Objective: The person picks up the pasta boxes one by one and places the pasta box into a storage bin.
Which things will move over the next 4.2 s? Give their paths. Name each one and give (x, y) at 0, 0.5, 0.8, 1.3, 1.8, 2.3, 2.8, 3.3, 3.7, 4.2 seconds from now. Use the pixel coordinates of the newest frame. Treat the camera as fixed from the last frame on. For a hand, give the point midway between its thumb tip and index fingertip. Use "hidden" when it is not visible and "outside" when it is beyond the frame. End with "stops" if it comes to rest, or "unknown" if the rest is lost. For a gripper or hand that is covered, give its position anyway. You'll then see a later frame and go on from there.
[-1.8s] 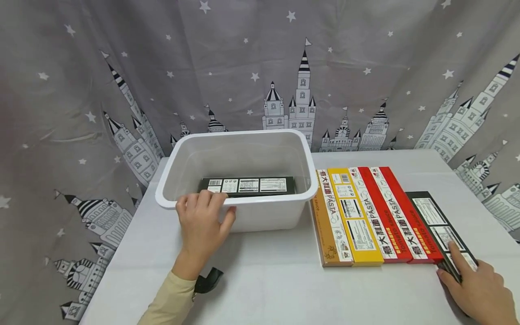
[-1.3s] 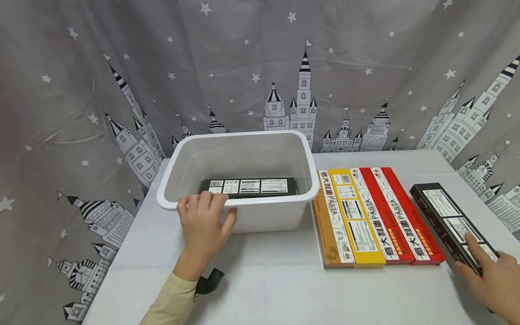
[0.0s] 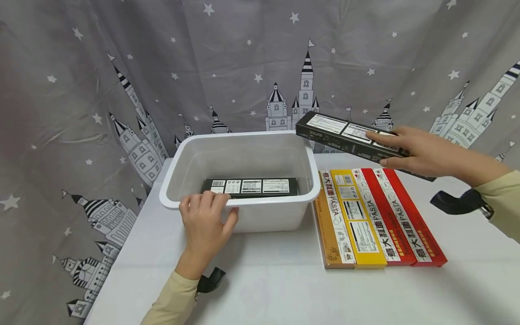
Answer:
black pasta box: (360, 142) (297, 137) (273, 139) (254, 152) (246, 164) (244, 168) (246, 170) (245, 171) (246, 172) (249, 180)
right hand: (363, 151) (300, 144) (275, 144) (251, 158) (240, 167) (237, 172) (239, 175) (241, 175) (244, 176) (248, 170)

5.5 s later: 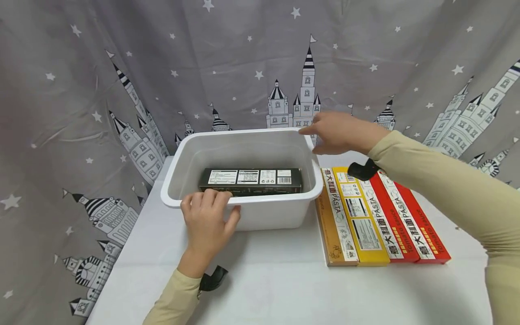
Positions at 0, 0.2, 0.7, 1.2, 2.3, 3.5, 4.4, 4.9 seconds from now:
red pasta box: (412, 215) (412, 215) (412, 215) (412, 215) (407, 205) (414, 219) (428, 239) (428, 238)
right hand: (297, 144) (328, 145) (394, 167) (415, 189) (395, 215) (401, 227) (418, 259) (417, 258)

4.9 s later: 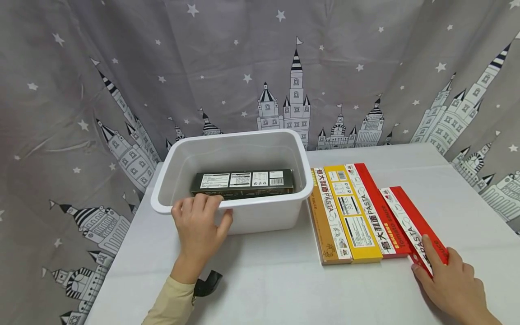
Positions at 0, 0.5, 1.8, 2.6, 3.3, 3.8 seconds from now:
red pasta box: (418, 233) (419, 233) (409, 172) (334, 131) (275, 146) (241, 174)
right hand: (409, 253) (410, 253) (406, 188) (339, 143) (282, 151) (248, 176)

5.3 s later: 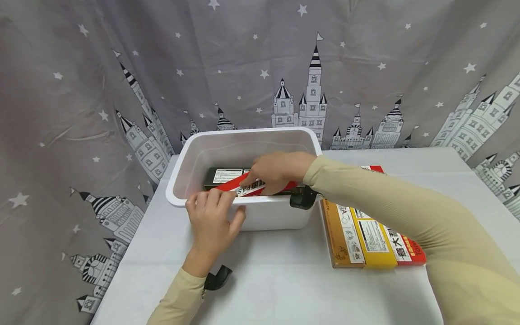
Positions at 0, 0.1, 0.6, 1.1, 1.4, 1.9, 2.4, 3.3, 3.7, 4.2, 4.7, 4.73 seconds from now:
red pasta box: (249, 186) (250, 186) (254, 188) (256, 192) stops
red pasta box: (403, 242) (403, 242) (403, 242) (403, 242) (403, 242) (403, 242) (403, 242) (403, 242) (403, 242) (393, 204) stops
right hand: (241, 190) (242, 190) (248, 190) (248, 190) (249, 189) (263, 177) (322, 157) (379, 187) (381, 204) (370, 212) stops

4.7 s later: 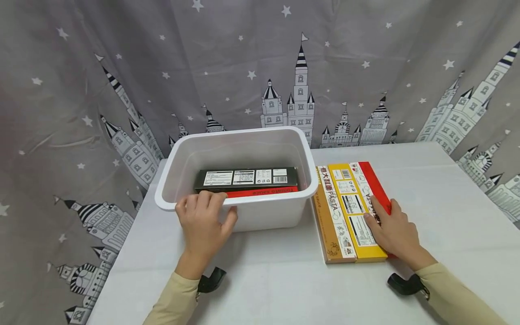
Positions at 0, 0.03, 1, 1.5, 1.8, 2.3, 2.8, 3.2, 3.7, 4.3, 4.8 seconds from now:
red pasta box: (375, 198) (375, 198) (387, 220) (400, 235) (404, 238) (412, 236) (414, 236) (416, 234) (411, 207) (391, 146) (339, 125)
right hand: (360, 207) (360, 208) (370, 230) (384, 245) (395, 249) (403, 249) (407, 250) (408, 246) (406, 215) (384, 156) (334, 134)

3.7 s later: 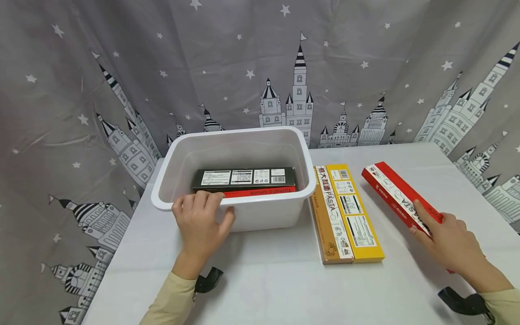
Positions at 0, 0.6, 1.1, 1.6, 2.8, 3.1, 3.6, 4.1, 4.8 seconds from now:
red pasta box: (409, 209) (388, 147) (336, 126) (275, 137) (235, 164) (236, 164) (235, 165) (237, 170) (239, 170)
right hand: (404, 215) (382, 157) (333, 135) (274, 143) (229, 166) (230, 167) (236, 168) (240, 163) (267, 146)

